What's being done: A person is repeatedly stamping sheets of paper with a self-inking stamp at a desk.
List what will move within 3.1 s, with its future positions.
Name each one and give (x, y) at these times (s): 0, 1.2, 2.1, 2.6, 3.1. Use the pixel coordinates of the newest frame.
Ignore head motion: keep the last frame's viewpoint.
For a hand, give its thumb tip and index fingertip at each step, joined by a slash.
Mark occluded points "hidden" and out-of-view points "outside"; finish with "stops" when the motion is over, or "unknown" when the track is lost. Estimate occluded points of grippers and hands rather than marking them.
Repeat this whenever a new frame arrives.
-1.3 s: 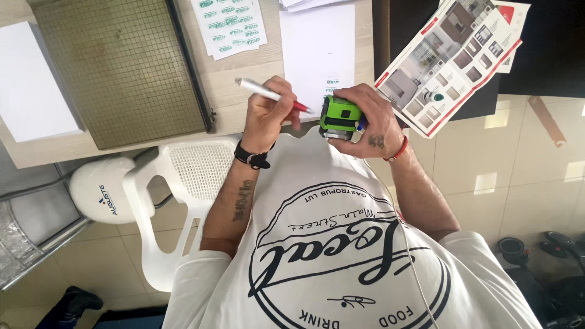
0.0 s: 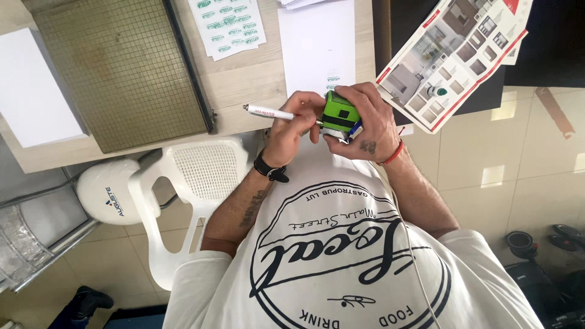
green and black self-inking stamp: (339, 116) (345, 128) (306, 130) (324, 140) (334, 145)
white and red pen: (282, 114) (286, 138) (265, 93) (258, 145) (270, 151)
left hand: (312, 117)/(323, 104) (317, 146)/(322, 134) (276, 107)/(289, 118) (292, 158)/(293, 146) (307, 169)/(309, 151)
right hand: (324, 134)/(337, 89) (326, 151)/(344, 100) (283, 143)/(312, 101) (331, 163)/(319, 111) (354, 159)/(317, 113)

